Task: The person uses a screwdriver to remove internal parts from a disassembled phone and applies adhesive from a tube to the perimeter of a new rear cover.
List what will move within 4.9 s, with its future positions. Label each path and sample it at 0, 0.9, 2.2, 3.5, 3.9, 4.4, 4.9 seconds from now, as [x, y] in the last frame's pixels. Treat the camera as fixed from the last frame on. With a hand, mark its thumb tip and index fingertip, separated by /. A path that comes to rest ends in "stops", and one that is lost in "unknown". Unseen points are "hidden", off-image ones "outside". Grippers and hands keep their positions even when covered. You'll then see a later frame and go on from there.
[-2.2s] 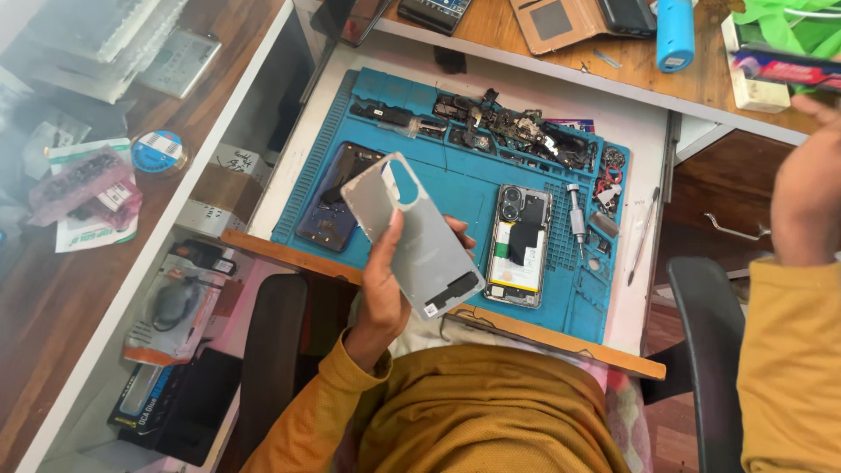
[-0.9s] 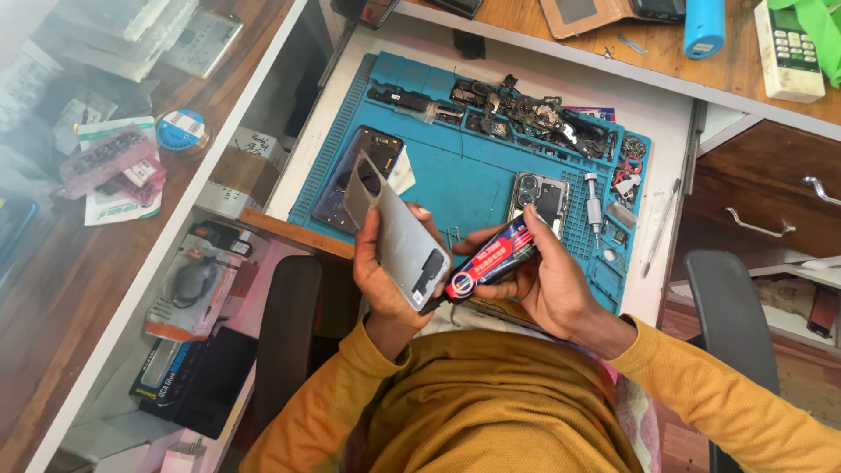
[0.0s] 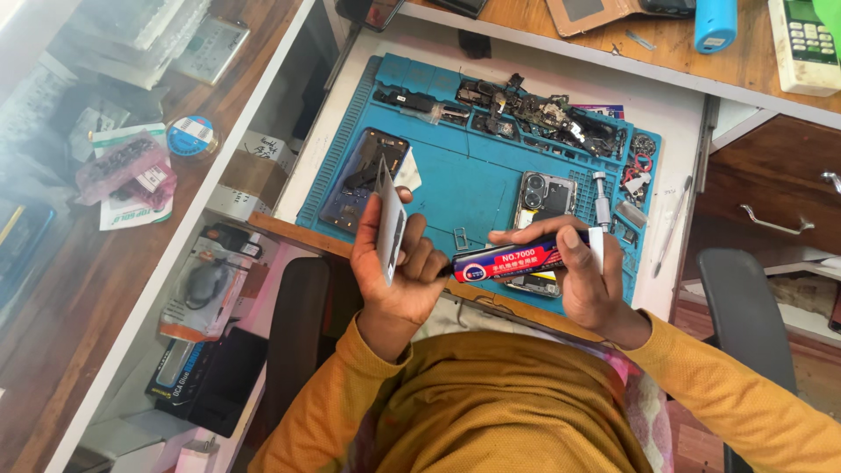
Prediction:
grey phone rear cover: [390, 221] [421, 199] [528, 311] [483, 315] [484, 318] [490, 313] [494, 314]
red and blue adhesive tube: [523, 259] [613, 199] [635, 294] [544, 330] [551, 331] [549, 342] [559, 340]
left hand: [373, 199]/[406, 199] [410, 179]/[458, 178] [458, 247]/[542, 221] [399, 281]/[490, 221] [402, 283]/[492, 220] [409, 289]/[494, 218] [414, 293]/[498, 224]
right hand: [572, 233]/[523, 239] [649, 163]/[588, 178] [734, 289]/[604, 264] [582, 346]/[521, 281] [596, 351]/[526, 283] [593, 358]/[528, 296] [604, 362]/[536, 297]

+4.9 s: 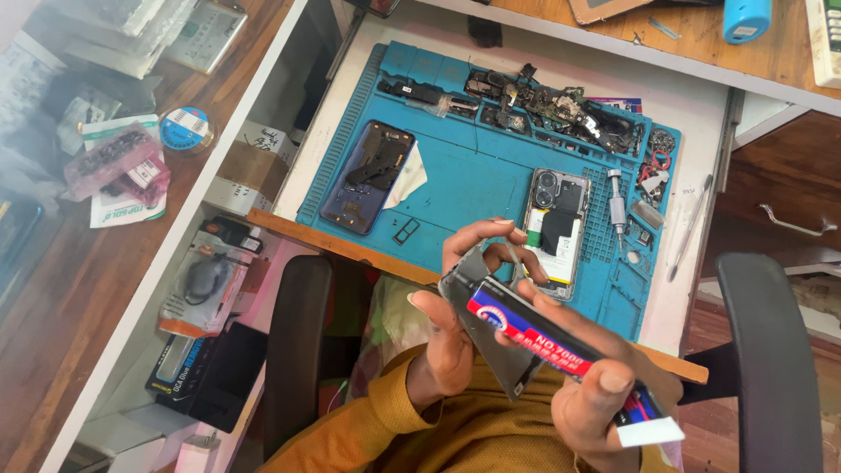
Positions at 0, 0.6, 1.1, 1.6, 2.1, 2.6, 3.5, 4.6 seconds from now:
red and blue adhesive tube: [566, 353] [556, 357] [565, 352] [569, 359] [582, 350] [580, 355] [586, 347] [601, 341]
left hand: [410, 301]/[504, 226] [415, 280]/[508, 231] [413, 278]/[512, 222] [414, 285]/[509, 221] [404, 297]/[501, 221] [405, 298]/[501, 217] [405, 293]/[489, 211] [402, 295]/[492, 211]
right hand: [615, 382]/[543, 304] [603, 380]/[536, 306] [612, 368]/[548, 302] [626, 381]/[548, 302] [638, 375]/[564, 300] [633, 375]/[564, 305] [634, 360]/[570, 293] [645, 355]/[581, 291]

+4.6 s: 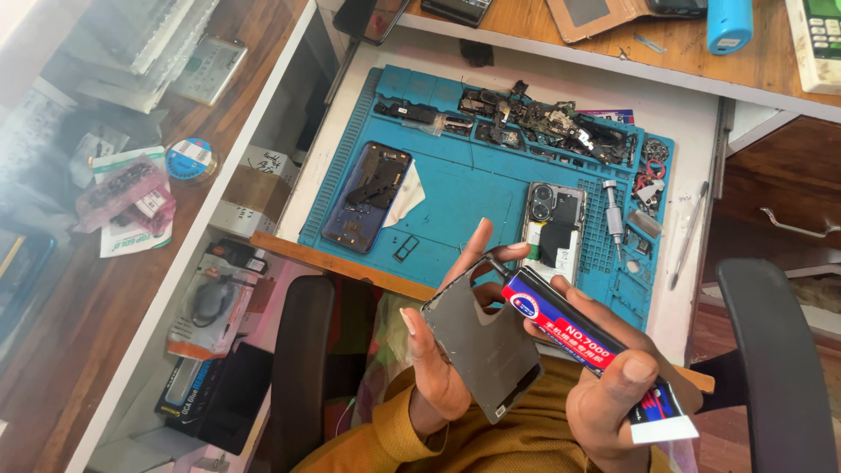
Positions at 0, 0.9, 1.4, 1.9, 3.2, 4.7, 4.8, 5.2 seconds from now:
grey phone rear cover: [481, 339] [480, 339] [490, 320] [519, 305] [536, 345] [488, 293] stops
red and blue adhesive tube: [591, 347] [594, 349] [638, 301] [591, 273] [637, 274] [523, 368] [525, 367] [527, 359]
left hand: [395, 310]/[482, 224] [399, 313]/[487, 228] [402, 321]/[423, 220] [504, 354]/[424, 239] [513, 273]/[577, 314] [470, 246]/[509, 211] stops
right hand: [631, 359]/[572, 299] [634, 355]/[580, 296] [701, 298]/[646, 256] [639, 269]/[572, 246] [706, 270]/[628, 260] [547, 363]/[513, 328] stops

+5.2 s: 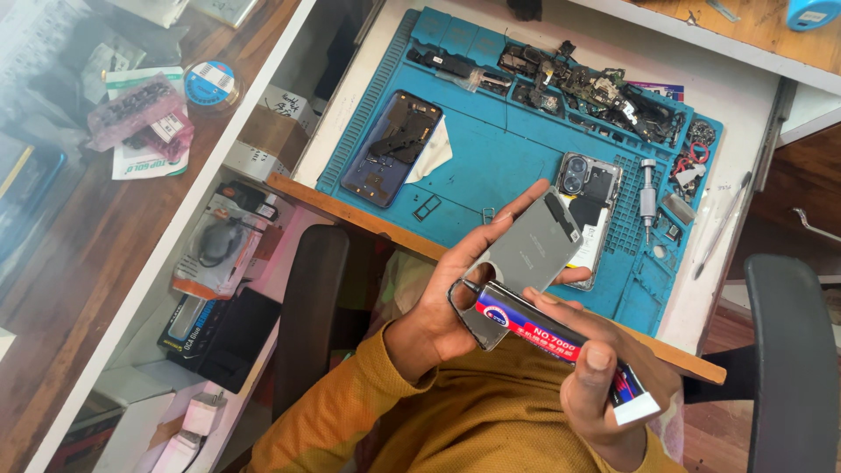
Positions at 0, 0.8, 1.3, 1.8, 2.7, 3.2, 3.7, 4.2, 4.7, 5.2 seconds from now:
red and blue adhesive tube: [559, 342] [568, 343] [559, 354] [563, 343] [570, 337] [575, 335] [592, 329] [594, 323] [598, 321] [601, 321]
left hand: [505, 216]/[548, 185] [504, 216]/[551, 182] [500, 216]/[546, 182] [498, 217]/[545, 183] [501, 220]/[547, 184] [501, 217]/[549, 182] [503, 223]/[549, 186] [503, 224]/[550, 187] [502, 219]/[552, 188] [474, 205]/[554, 187]
right hand: [592, 347]/[547, 302] [609, 338]/[559, 298] [595, 347]/[553, 310] [605, 338]/[558, 301] [614, 338]/[559, 301] [619, 334]/[564, 300] [632, 323]/[580, 285] [633, 322]/[583, 284] [638, 318]/[590, 284] [645, 322]/[593, 283]

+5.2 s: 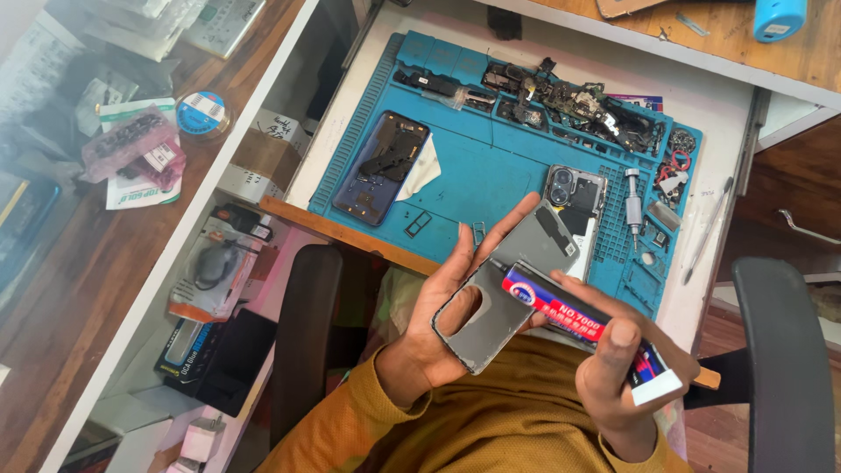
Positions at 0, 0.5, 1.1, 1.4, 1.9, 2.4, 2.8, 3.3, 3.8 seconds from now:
red and blue adhesive tube: [585, 325] [576, 333] [594, 322] [599, 319] [590, 322] [604, 312] [602, 314] [605, 313] [612, 310]
left hand: [457, 217]/[535, 197] [458, 227]/[533, 206] [466, 224]/[539, 205] [466, 225]/[540, 206] [468, 224]/[542, 203] [465, 229]/[537, 205] [471, 228]/[544, 204] stops
right hand: [624, 323]/[576, 288] [612, 332]/[567, 296] [628, 323]/[585, 280] [635, 319]/[592, 277] [625, 320]/[581, 282] [637, 310]/[591, 274] [641, 315]/[593, 276] [642, 310]/[596, 274] [647, 311]/[597, 270]

